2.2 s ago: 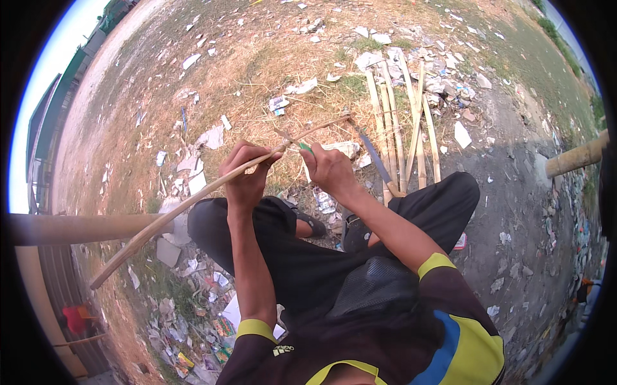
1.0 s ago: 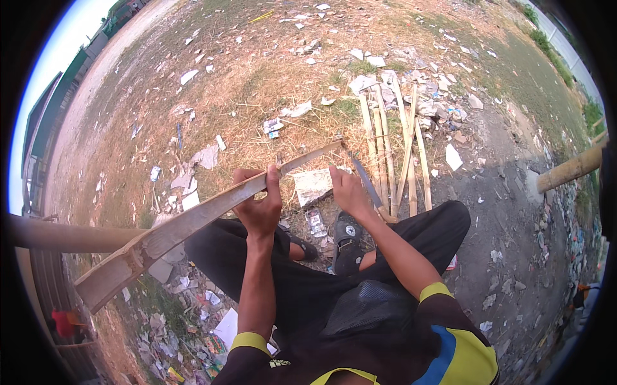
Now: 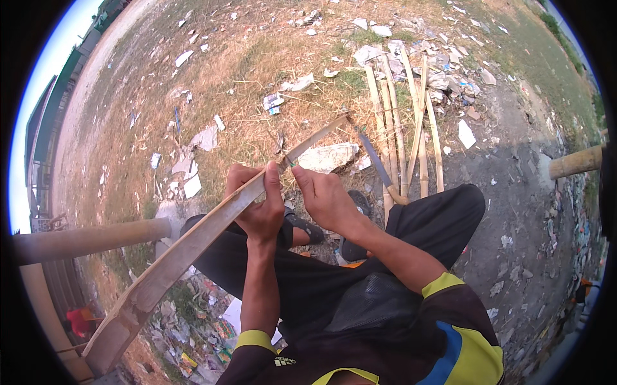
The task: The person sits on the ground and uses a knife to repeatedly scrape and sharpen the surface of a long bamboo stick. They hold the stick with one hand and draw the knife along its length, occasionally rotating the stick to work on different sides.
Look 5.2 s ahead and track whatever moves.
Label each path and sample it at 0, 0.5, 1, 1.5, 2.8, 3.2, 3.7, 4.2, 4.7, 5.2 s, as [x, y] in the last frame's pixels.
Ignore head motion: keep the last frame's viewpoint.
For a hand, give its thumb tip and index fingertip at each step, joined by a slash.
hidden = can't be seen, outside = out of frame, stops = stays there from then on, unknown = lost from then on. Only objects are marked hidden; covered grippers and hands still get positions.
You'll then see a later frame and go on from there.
long split bamboo strip: [248, 192] [238, 180] [230, 182] [245, 186] [232, 189] [248, 201] [248, 203] [230, 193] [238, 188] [236, 184]
green utility knife: [292, 165] [328, 156] [314, 145] [310, 151] [380, 143] [315, 163] [317, 160] [297, 160] [331, 147] [338, 149]
left hand: [269, 167]/[261, 177] [261, 156]/[251, 166] [253, 162]/[246, 174] [271, 162]/[262, 171] [262, 162]/[254, 170] [283, 183]/[272, 178] [282, 188]/[272, 182] [266, 180]/[254, 177] [278, 171]/[266, 168] [276, 170]/[266, 168]
right hand: [295, 173]/[300, 184] [328, 157]/[337, 171] [323, 148]/[335, 160] [318, 150]/[324, 163] [372, 138]/[381, 147] [323, 165]/[330, 180] [317, 165]/[327, 176] [295, 165]/[311, 174] [333, 149]/[346, 161] [338, 132]/[342, 152]

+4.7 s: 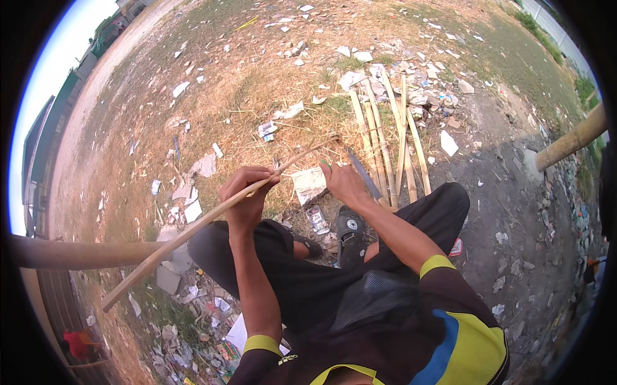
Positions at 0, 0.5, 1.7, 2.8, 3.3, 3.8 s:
long split bamboo strip: [244, 193] [243, 190] [239, 199] [250, 188] [255, 188] [256, 190]
green utility knife: [323, 164] [330, 166] [361, 167] [311, 168] [308, 171] [321, 158]
right hand: [325, 165]/[338, 176] [329, 151]/[334, 169] [345, 163]/[354, 173] [308, 174]/[318, 184] [313, 171]/[324, 181] [320, 161]/[331, 170]

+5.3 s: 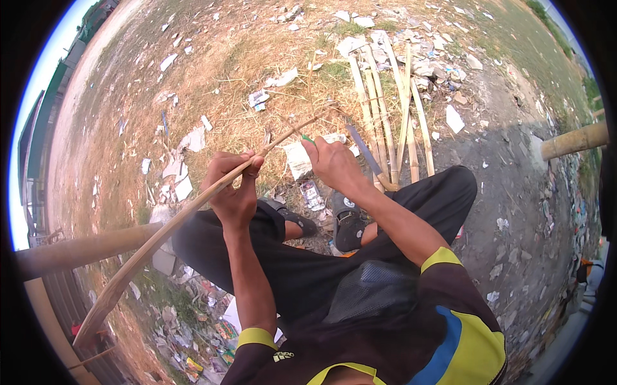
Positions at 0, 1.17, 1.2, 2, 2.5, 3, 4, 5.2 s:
green utility knife: [306, 139] [284, 149] [284, 153] [285, 162] [314, 141] [293, 146] [313, 134] [278, 153]
left hand: [257, 159]/[245, 158] [260, 160]/[248, 160] [262, 161]/[250, 162] [265, 159]/[251, 160] [267, 159]/[251, 157] [247, 149]/[236, 156] [258, 151]/[248, 156] [253, 152]/[243, 159]
right hand: [305, 143]/[318, 152] [288, 155]/[302, 171] [285, 159]/[301, 173] [287, 167]/[299, 181] [310, 145]/[320, 156] [293, 150]/[303, 159] [308, 137]/[316, 151] [280, 155]/[290, 167]

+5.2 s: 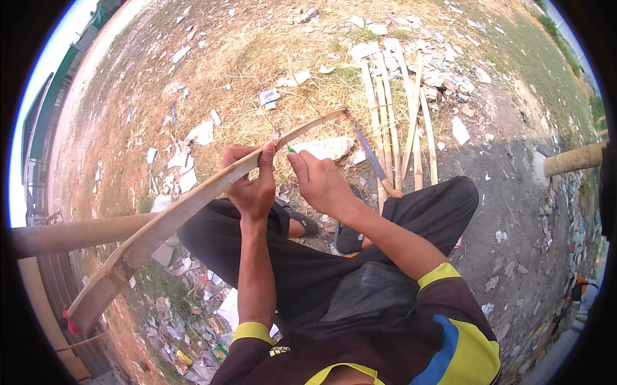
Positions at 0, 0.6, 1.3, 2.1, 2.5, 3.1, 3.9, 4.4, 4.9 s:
long split bamboo strip: [241, 167] [243, 167] [252, 175] [248, 184] [241, 184] [254, 180] [248, 169] [249, 165] [253, 176]
green utility knife: [291, 150] [302, 148] [334, 134] [304, 156] [338, 146] [323, 147] [337, 142] [315, 144] [336, 134]
left hand: [268, 147]/[258, 153] [271, 148]/[263, 152] [281, 149]/[269, 154] [283, 169]/[274, 163] [282, 167]/[274, 162] [292, 167]/[282, 160] [279, 153]/[266, 152] [276, 149]/[266, 150] [282, 151]/[271, 151]
right hand: [294, 153]/[301, 165] [301, 154]/[310, 164] [332, 135]/[341, 146] [303, 161]/[318, 170] [335, 148]/[347, 157] [322, 152]/[330, 164] [336, 146]/[345, 159] [312, 150]/[320, 158] [333, 138]/[342, 147]

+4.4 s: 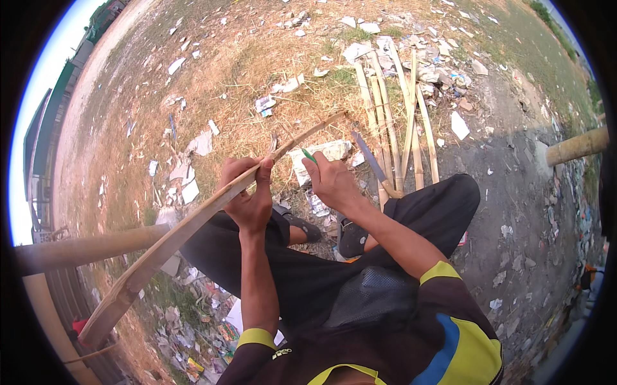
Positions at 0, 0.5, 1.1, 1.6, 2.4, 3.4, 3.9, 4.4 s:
long split bamboo strip: [241, 182] [245, 192] [242, 185] [236, 188] [214, 175] [170, 108] [180, 111] [182, 104]
green utility knife: [308, 155] [330, 142] [291, 167] [287, 169] [353, 196] stops
large knife with wooden handle: [373, 165] [373, 165] [373, 165] [373, 165] [375, 165] [380, 132] [299, 140] [315, 145]
left hand: [267, 164]/[257, 166] [273, 165]/[261, 167] [264, 163]/[256, 168] [265, 164]/[257, 168] [235, 157]/[224, 155] [190, 100]/[188, 95] [210, 103]/[204, 101] [218, 101]/[212, 100]
right hand: [306, 161]/[315, 168] [328, 146]/[337, 154] [291, 172]/[299, 180] [286, 175]/[300, 180] [362, 184]/[370, 188] [387, 138]/[380, 152] [314, 153]/[321, 155] [321, 156]/[330, 159]

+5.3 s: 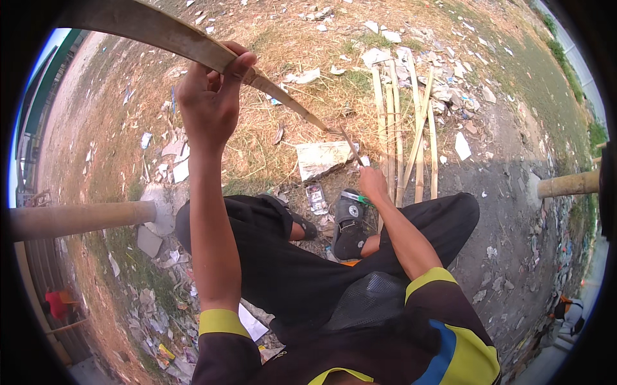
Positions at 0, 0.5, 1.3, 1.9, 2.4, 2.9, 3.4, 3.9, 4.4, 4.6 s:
long split bamboo strip: [214, 55] [208, 81] [211, 67] [218, 71] [228, 61] [231, 71] [233, 65] [291, 15] [283, 25] [272, 27]
large knife with wooden handle: [357, 156] [347, 155] [340, 135] [336, 142] [337, 116] [330, 137] [334, 134] [333, 141] [334, 144] [336, 134]
left hand: [249, 56]/[243, 55] [242, 84]/[237, 76] [242, 55]/[221, 42] [254, 67]/[234, 70] [268, 71]/[252, 65] [273, 76]/[254, 72] [271, 71]/[254, 65] [315, 33]/[297, 28] [316, 42]/[294, 38] [302, 37]/[285, 35]
right hand: [362, 168]/[365, 177] [346, 157]/[351, 164] [344, 155]/[341, 158] [341, 155]/[345, 161] [341, 147]/[343, 154] [336, 152]/[344, 157] [344, 156]/[334, 168] [339, 151]/[341, 158] [337, 158]/[342, 162] [342, 141]/[337, 156]

